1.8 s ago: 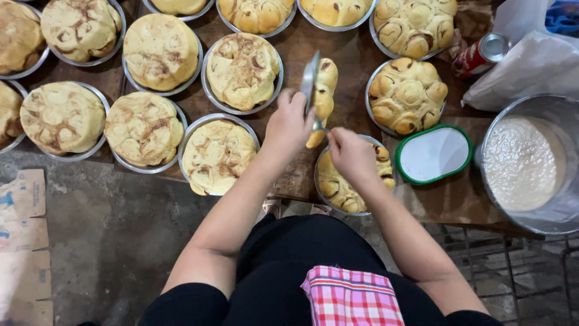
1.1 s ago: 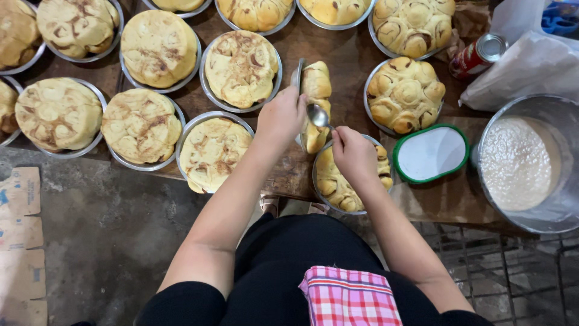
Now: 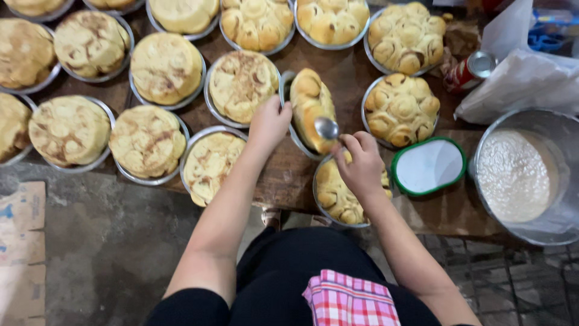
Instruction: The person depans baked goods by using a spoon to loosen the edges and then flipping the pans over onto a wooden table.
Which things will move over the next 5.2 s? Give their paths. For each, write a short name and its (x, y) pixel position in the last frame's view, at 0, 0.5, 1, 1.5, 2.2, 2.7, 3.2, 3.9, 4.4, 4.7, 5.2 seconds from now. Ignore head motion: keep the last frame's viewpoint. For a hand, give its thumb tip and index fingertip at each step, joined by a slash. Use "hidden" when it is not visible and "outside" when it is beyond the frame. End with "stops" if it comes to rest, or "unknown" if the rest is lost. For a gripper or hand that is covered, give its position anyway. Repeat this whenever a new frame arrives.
metal spoon: (327, 129) (359, 123) (368, 156) (396, 124) (377, 102) (352, 24) hidden hidden hidden (364, 137) (263, 196)
round cinnamon bread: (312, 109) (334, 145) (339, 128) (348, 113) (312, 122) (246, 92) (261, 54) (334, 20) stops
round metal pan: (295, 116) (312, 145) (320, 137) (309, 143) (310, 129) (245, 97) (258, 60) (332, 25) stops
round cinnamon bread: (257, 22) (257, 22) (257, 22) (257, 22) (257, 22) (257, 22) (257, 22) (257, 22) (264, 0) (235, 67) (266, 173)
round metal pan: (257, 27) (257, 27) (257, 27) (257, 27) (257, 27) (257, 27) (257, 27) (257, 27) (261, 10) (228, 76) (249, 172)
round cinnamon bread: (332, 18) (332, 18) (332, 18) (332, 18) (332, 18) (332, 18) (364, 10) (331, 114) (327, 98) stops
round metal pan: (332, 24) (332, 24) (332, 24) (332, 24) (332, 24) (332, 24) (365, 20) (330, 120) (325, 103) stops
left hand: (290, 102)/(282, 109) (300, 121)/(288, 130) (309, 136)/(311, 133) (283, 148)/(286, 145) (266, 146)/(266, 148) (205, 123)/(206, 121) (216, 63)/(219, 62) (279, 33)/(280, 29) outside (212, 81)/(209, 69) (250, 198)/(248, 191)
right hand: (333, 146)/(341, 136) (351, 177)/(374, 108) (341, 174)/(369, 121) (384, 139)/(376, 105) (363, 107)/(357, 103) (340, 33)/(334, 35) (372, 50)/(375, 27) (354, 147)/(356, 143) (344, 133)/(345, 128) (367, 161)/(358, 155) (279, 212)/(284, 215)

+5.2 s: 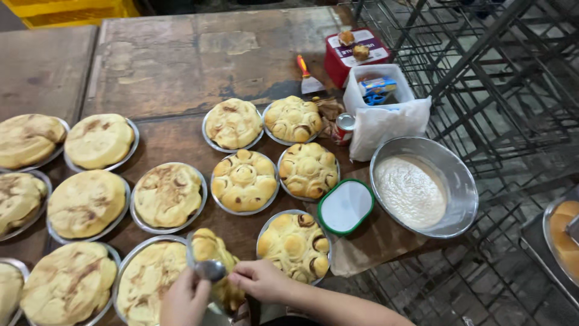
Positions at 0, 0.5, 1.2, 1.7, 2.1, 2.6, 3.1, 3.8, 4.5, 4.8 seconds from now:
metal spoon: (214, 270) (241, 252) (239, 269) (233, 251) (229, 256) (238, 247) (236, 263) (237, 252) (254, 209) (262, 191)
round cinnamon bread: (217, 264) (233, 257) (238, 235) (235, 231) (232, 231) (236, 227) (232, 228) (240, 228) (296, 176) (232, 225)
round metal pan: (199, 270) (218, 264) (227, 247) (223, 242) (221, 245) (225, 236) (226, 240) (222, 234) (201, 241) (228, 228)
left hand: (203, 282)/(200, 277) (214, 266)/(206, 266) (219, 249)/(207, 250) (219, 242)/(214, 250) (213, 239)/(209, 248) (215, 241)/(212, 242) (204, 234)/(206, 238) (208, 254)/(205, 251) (157, 278)/(155, 278) (178, 277)/(177, 265)
right hand: (232, 279)/(238, 282) (252, 274)/(252, 273) (253, 277)/(253, 273) (246, 261)/(251, 263) (244, 266)/(250, 268) (252, 261)/(255, 259) (249, 264)/(253, 262) (235, 279)/(240, 222) (316, 195)/(295, 179) (251, 211)/(255, 200)

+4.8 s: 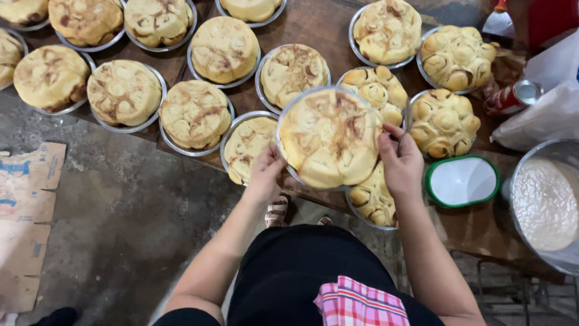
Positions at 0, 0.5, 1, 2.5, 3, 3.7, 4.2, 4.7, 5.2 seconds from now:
metal spoon: (406, 120) (441, 151) (482, 236) outside outside outside outside outside outside
round cinnamon bread: (330, 138) (314, 42) outside hidden hidden hidden hidden hidden hidden
round metal pan: (326, 139) (312, 49) outside hidden hidden hidden hidden hidden hidden
left hand: (286, 158)/(288, 147) (282, 76)/(283, 73) (307, 28)/(308, 25) outside unknown
right hand: (384, 135)/(389, 126) (418, 159)/(417, 156) (438, 227)/(438, 217) outside outside outside outside outside outside

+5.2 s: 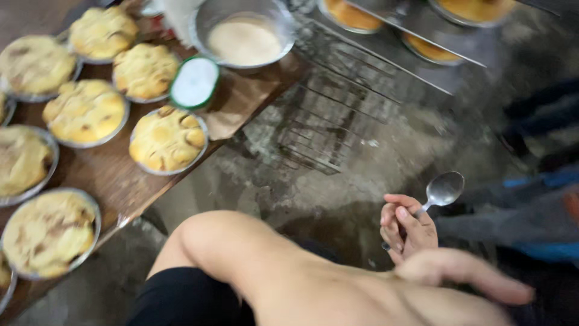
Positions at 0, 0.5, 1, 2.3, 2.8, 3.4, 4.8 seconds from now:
metal spoon: (441, 192) (262, 102) (171, 148) (160, 163) (152, 161) (157, 172) (151, 167)
round cinnamon bread: (167, 139) (167, 139) (176, 154) (126, 152) (119, 145) (122, 157) (130, 159)
round metal pan: (168, 141) (168, 141) (175, 156) (110, 160) (99, 152) (103, 163) (105, 167)
left hand: outside/(452, 310) (171, 224)/(174, 209) (174, 188)/(175, 187) (131, 163)/(126, 170) (140, 159)/(132, 167) (117, 167)/(112, 172) (116, 166)/(107, 173)
right hand: (400, 209)/(389, 197) (271, 126)/(261, 127) (184, 154)/(185, 152) (171, 160)/(172, 159) (167, 160)/(169, 159) (172, 167)/(172, 165) (169, 168)/(170, 167)

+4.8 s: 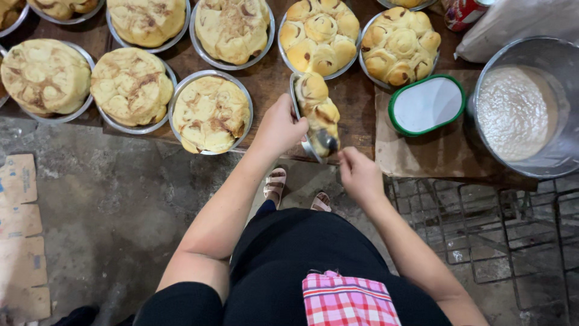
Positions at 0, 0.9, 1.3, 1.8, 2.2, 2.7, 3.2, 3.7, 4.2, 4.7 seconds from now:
metal spoon: (327, 142) (318, 156) (331, 138) hidden hidden hidden hidden hidden (463, 81) (356, 101)
round cinnamon bread: (319, 35) (319, 35) (319, 35) (319, 35) (319, 35) (319, 35) (319, 35) (326, 10) (389, 65) (299, 95)
round metal pan: (319, 40) (319, 40) (319, 40) (319, 40) (319, 40) (319, 40) (319, 40) (332, 18) (389, 71) (287, 103)
round cinnamon bread: (318, 112) (319, 119) (358, 103) (359, 113) (321, 113) (306, 118) (297, 110) (267, 78) (308, 16) (304, 24)
round metal pan: (302, 119) (303, 122) (306, 119) (298, 127) (307, 131) (301, 122) (293, 113) (260, 83) (304, 20) (303, 29)
left hand: (306, 117)/(294, 113) (307, 131)/(301, 131) (303, 129)/(290, 125) (281, 142)/(281, 141) (290, 156)/(292, 150) (284, 152)/(286, 148) (268, 141)/(271, 139) (240, 105)/(243, 99) (284, 59)/(285, 63) (284, 100)/(280, 106)
right hand: (338, 160)/(340, 159) (335, 165)/(336, 162) (343, 149)/(348, 146) (372, 132)/(380, 128) (342, 128)/(340, 133) (339, 127)/(345, 122) (351, 71)/(349, 71) (353, 15)/(361, 14) (419, 105)/(430, 97) (366, 114)/(358, 119)

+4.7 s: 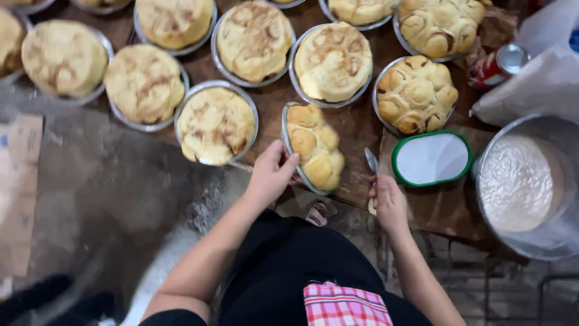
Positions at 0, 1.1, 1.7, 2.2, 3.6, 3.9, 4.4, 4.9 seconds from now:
metal spoon: (371, 163) (320, 179) (316, 188) (316, 183) (307, 171) (310, 177) (314, 175) (338, 182)
round cinnamon bread: (315, 147) (308, 157) (308, 162) (310, 161) (305, 134) (305, 155) (310, 154) (320, 159)
round metal pan: (301, 151) (292, 161) (294, 164) (298, 167) (289, 136) (289, 155) (294, 158) (291, 166)
left hand: (298, 156)/(293, 160) (299, 176)/(289, 176) (298, 170)/(290, 168) (297, 158)/(285, 158) (307, 176)/(291, 169) (298, 176)/(286, 177) (294, 163)/(283, 160) (280, 187)/(276, 188)
right hand: (378, 179)/(369, 180) (334, 197)/(333, 193) (330, 201)/(329, 198) (327, 197)/(328, 194) (320, 188)/(324, 186) (323, 195)/(326, 193) (324, 190)/(327, 187) (326, 196)/(343, 150)

